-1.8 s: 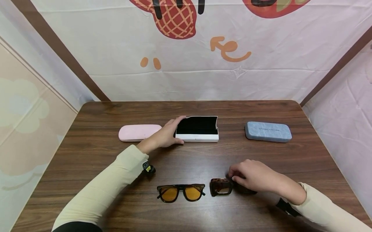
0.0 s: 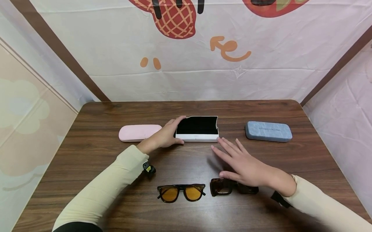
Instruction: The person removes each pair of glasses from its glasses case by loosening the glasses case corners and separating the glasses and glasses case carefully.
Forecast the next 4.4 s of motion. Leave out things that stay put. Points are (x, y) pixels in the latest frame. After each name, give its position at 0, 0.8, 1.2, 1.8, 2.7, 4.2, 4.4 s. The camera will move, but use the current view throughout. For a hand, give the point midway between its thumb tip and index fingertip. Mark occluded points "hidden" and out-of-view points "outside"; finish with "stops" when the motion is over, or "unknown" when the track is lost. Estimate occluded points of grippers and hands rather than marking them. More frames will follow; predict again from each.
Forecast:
right hand: (208, 161) (209, 149) (208, 143) unknown

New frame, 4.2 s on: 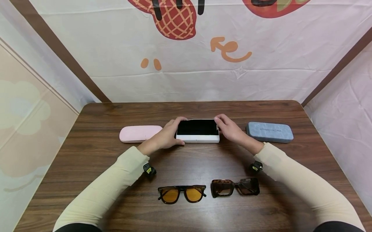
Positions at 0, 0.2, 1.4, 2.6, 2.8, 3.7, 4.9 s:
white glasses case: (198, 132) (198, 133) (198, 134) (198, 135) (198, 135) (198, 134) (188, 132)
right hand: (207, 119) (208, 119) (207, 128) (206, 132) (205, 132) (205, 131) (201, 132)

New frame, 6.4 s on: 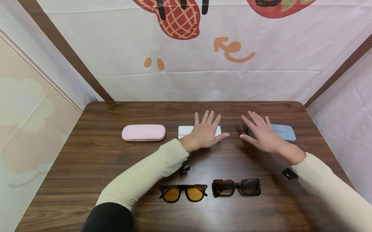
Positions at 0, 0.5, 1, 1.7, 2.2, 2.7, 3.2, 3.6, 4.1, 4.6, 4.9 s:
blue-gray glasses case: (280, 132) (280, 132) (280, 132) (280, 132) (280, 132) (267, 133) (267, 133) (266, 132) (265, 134) (263, 138) (262, 142)
right hand: (234, 126) (245, 127) (255, 128) (266, 132) (271, 134) (272, 134) (271, 134) (271, 133) (269, 135) (267, 138) (266, 143)

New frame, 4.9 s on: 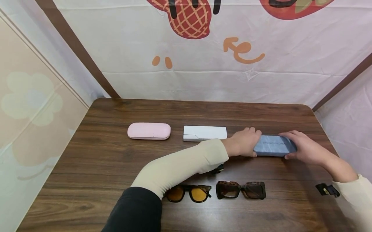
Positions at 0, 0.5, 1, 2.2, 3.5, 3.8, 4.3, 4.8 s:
blue-gray glasses case: (273, 146) (268, 150) (262, 154) (241, 156) (220, 157) stops
left hand: (250, 146) (245, 150) (237, 155) (218, 156) (199, 156) (196, 156) stops
right hand: (273, 146) (268, 150) (262, 154) (241, 156) (221, 157) stops

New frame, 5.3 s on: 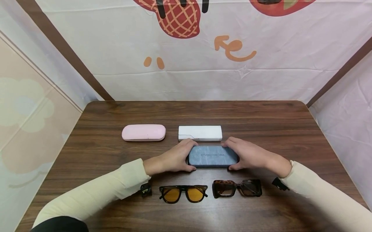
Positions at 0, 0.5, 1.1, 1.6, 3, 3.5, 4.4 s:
right hand: (217, 157) (217, 156) (217, 152) (219, 151) (219, 145) (219, 144) (223, 136)

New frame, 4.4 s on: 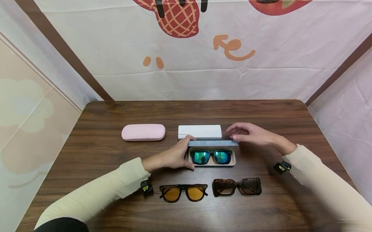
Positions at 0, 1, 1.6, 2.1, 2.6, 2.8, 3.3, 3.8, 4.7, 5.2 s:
right hand: (222, 135) (219, 133) (217, 139) (213, 145) (211, 155) (209, 159) (205, 161) (206, 162) (205, 157) (206, 157)

